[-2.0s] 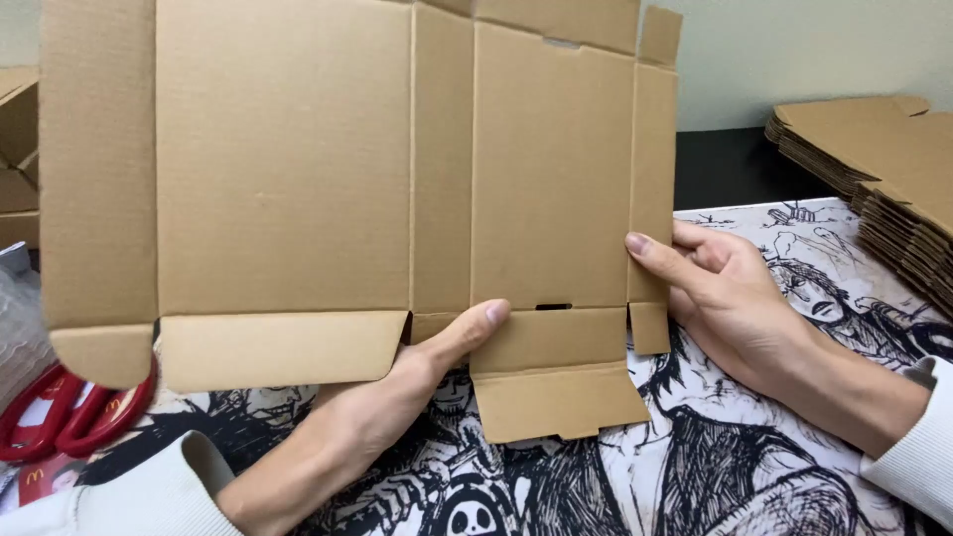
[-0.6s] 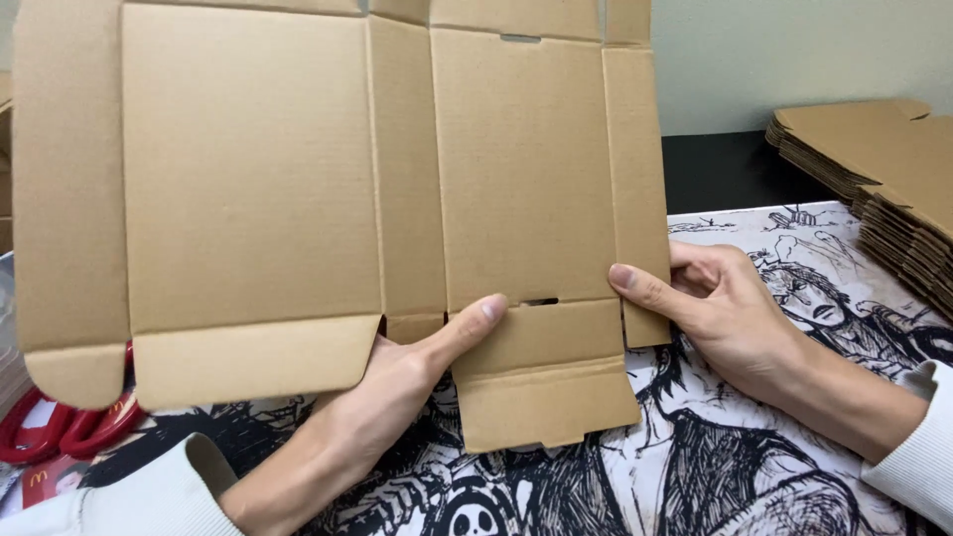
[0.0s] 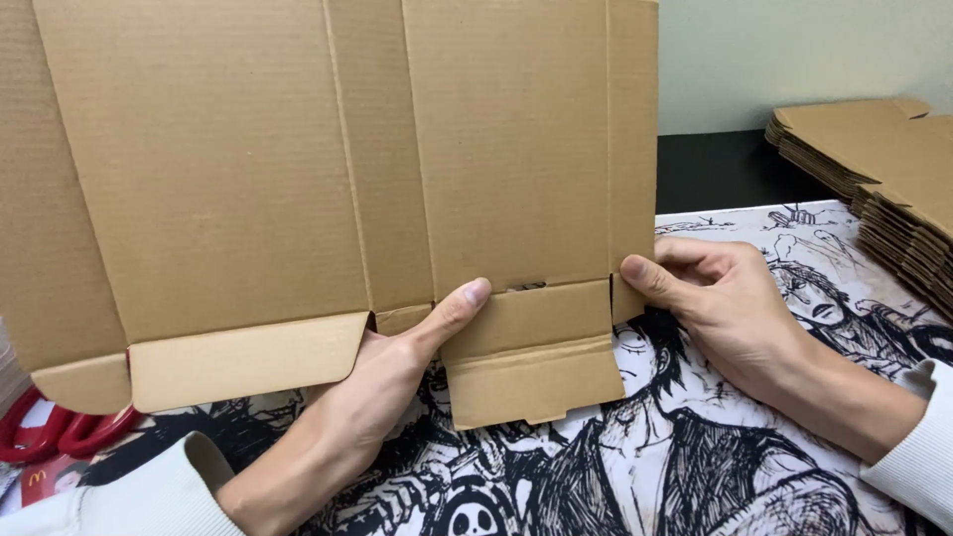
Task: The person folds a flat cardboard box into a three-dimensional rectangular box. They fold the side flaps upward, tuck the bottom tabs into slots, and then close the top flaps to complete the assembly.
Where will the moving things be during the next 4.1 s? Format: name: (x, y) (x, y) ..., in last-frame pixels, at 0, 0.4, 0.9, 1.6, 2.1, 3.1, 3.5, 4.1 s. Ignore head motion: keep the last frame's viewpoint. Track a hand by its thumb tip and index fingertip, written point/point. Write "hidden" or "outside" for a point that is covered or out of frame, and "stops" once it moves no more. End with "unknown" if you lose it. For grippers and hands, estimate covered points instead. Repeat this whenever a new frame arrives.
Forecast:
flat brown cardboard box blank: (348, 141) (336, 162) (342, 182) (344, 158) (367, 210) (307, 181) (356, 177) (510, 98)
left hand: (482, 285)/(473, 277) (470, 281)/(474, 273) (477, 279)/(481, 265) (487, 285)/(482, 257) (505, 304)/(487, 272) (490, 282)/(467, 255) (492, 295)/(502, 272) (431, 276)/(414, 246)
right hand: (630, 266)/(611, 262) (639, 249)/(629, 247) (641, 244)/(622, 242) (614, 282)/(595, 274) (622, 282)/(604, 280) (605, 298)/(582, 297) (602, 291)/(589, 285) (713, 185)/(707, 174)

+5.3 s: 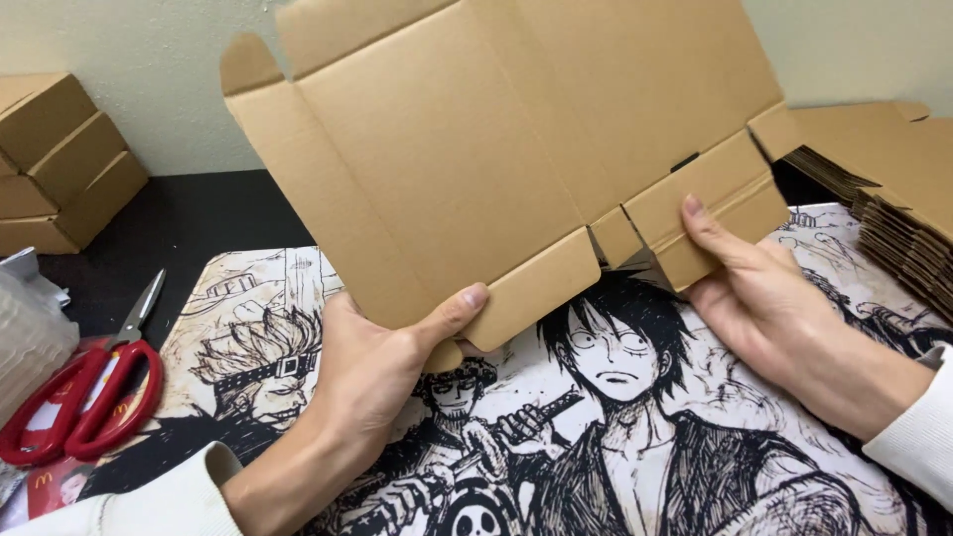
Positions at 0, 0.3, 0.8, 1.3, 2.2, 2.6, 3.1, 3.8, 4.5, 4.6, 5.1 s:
flat brown cardboard box blank: (529, 112) (547, 131) (535, 132) (534, 140) (563, 130) (563, 135) (569, 139) (578, 116) (583, 110) (595, 106) (567, 101)
left hand: (484, 292)/(464, 278) (503, 305)/(488, 290) (500, 304)/(484, 283) (496, 303)/(483, 278) (505, 318)/(480, 282) (506, 319)/(484, 288) (525, 328)/(513, 297) (537, 342)/(534, 340) (563, 359)/(558, 362) (571, 381)/(561, 353) (567, 372)/(570, 390)
right hand: (694, 207)/(689, 200) (721, 202)/(740, 217) (682, 222)/(679, 272) (674, 229)/(663, 246) (667, 228)/(673, 227) (665, 231)/(676, 215) (666, 233)/(664, 243) (658, 236)/(652, 224) (651, 235)/(641, 205) (660, 224)/(654, 199) (632, 256)/(613, 243)

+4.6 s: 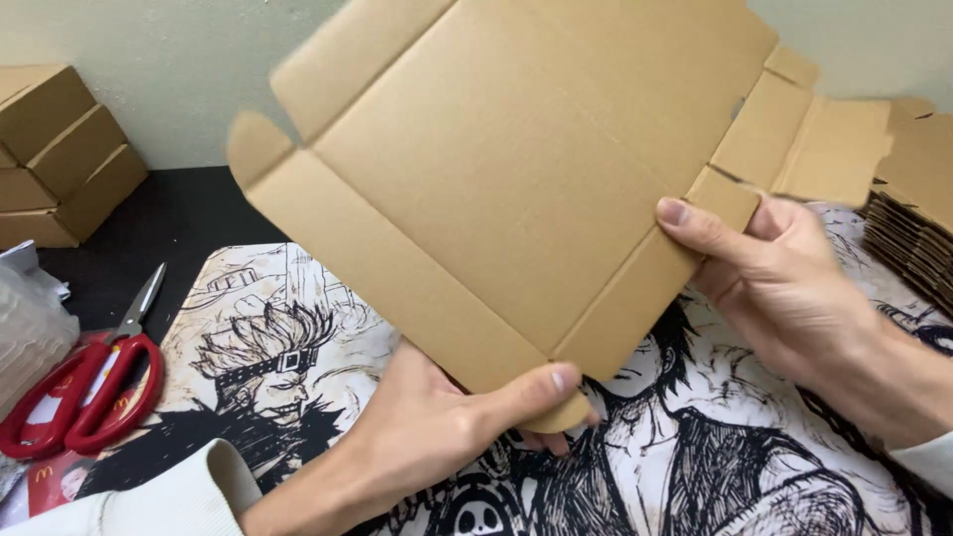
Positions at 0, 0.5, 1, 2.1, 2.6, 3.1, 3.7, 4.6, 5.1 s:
flat brown cardboard box blank: (603, 97) (574, 92) (595, 82) (558, 137) (571, 117) (554, 100) (538, 109) (524, 89) (486, 69)
left hand: (577, 375)/(566, 347) (572, 366)/(575, 384) (542, 325)/(548, 323) (480, 291)/(475, 283) (510, 307)/(503, 284) (494, 294)/(484, 272) (487, 288)/(475, 275) (484, 291)/(477, 273) (472, 285)/(454, 259)
right hand: (667, 218)/(661, 192) (638, 250)/(618, 237) (635, 253)/(609, 226) (675, 220)/(651, 200) (678, 226)/(661, 189) (666, 235)/(647, 207) (674, 217)/(647, 212) (668, 227)/(646, 224) (655, 231)/(638, 237)

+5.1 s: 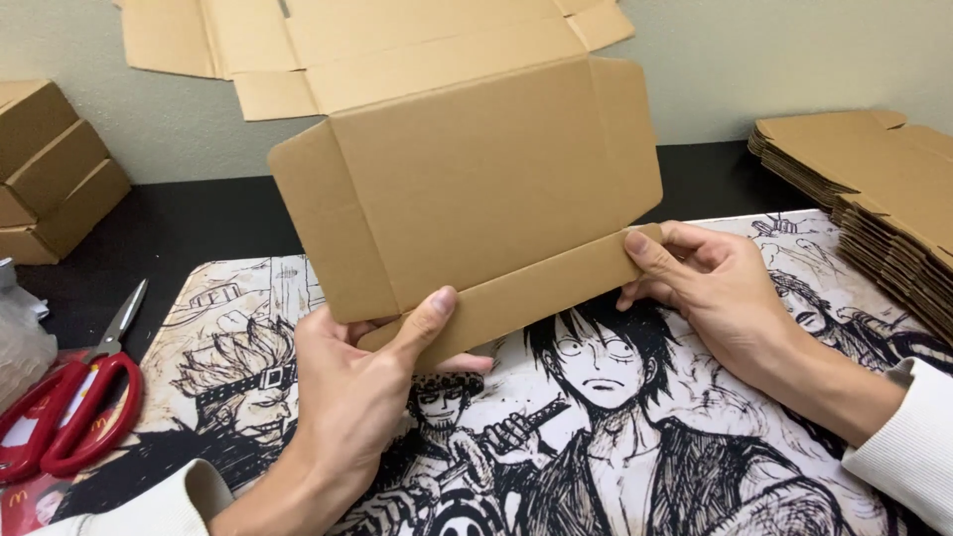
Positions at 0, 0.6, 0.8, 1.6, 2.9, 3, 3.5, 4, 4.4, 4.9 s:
flat brown cardboard box blank: (465, 86) (480, 113) (511, 122) (492, 112) (467, 130) (463, 140) (485, 131) (498, 138) (481, 185) (494, 190)
left hand: (452, 298)/(436, 271) (508, 337)/(485, 289) (517, 346)/(485, 288) (512, 338)/(496, 295) (526, 347)/(505, 295) (514, 352)/(509, 306) (538, 365)/(530, 321) (547, 373)/(528, 331) (462, 309)/(469, 279) (519, 343)/(529, 355)
right hand: (634, 241)/(618, 248) (658, 224)/(635, 221) (664, 228)/(629, 230) (661, 230)/(644, 238) (643, 238)/(620, 242) (644, 239)/(626, 239) (631, 255)/(601, 239) (627, 263)/(586, 239) (631, 256)/(625, 257) (638, 244)/(612, 236)

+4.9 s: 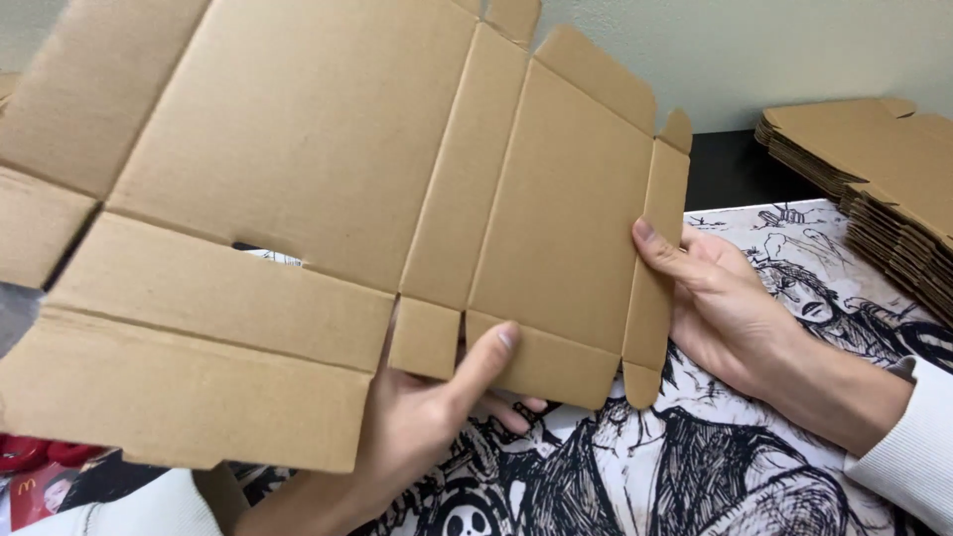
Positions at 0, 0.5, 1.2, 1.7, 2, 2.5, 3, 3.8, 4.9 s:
flat brown cardboard box blank: (494, 179) (502, 164) (502, 146) (456, 141) (469, 134) (400, 135) (435, 143) (591, 89) (573, 124)
left hand: (519, 332)/(530, 345) (528, 333)/(534, 377) (518, 324)/(527, 356) (497, 296)/(504, 294) (502, 301)/(515, 296) (477, 282)/(488, 280) (503, 333)/(513, 312) (339, 251)/(385, 227) (437, 276)/(415, 244)
right hand: (640, 232)/(614, 225) (638, 248)/(615, 235) (626, 269)/(593, 232) (610, 286)/(586, 257) (612, 286)/(588, 259) (612, 257)/(588, 271) (610, 274)/(591, 267) (721, 192)/(728, 170) (682, 197)/(686, 176)

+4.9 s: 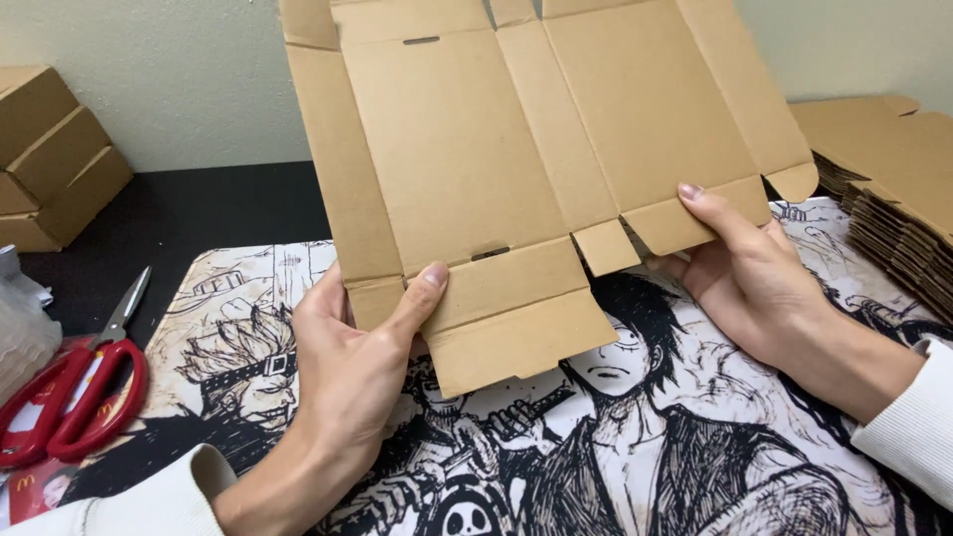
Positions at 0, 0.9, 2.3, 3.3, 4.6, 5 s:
flat brown cardboard box blank: (578, 119) (576, 121) (613, 126) (605, 105) (561, 11) (546, 19)
left hand: (440, 271)/(417, 240) (477, 295)/(472, 264) (506, 312)/(505, 278) (519, 322)/(500, 274) (549, 343)/(568, 353) (549, 345)/(565, 340)
right hand: (686, 193)/(690, 172) (687, 186)/(693, 178) (611, 270)/(597, 259) (612, 267)/(609, 252) (614, 270)/(582, 244) (613, 268)/(588, 236)

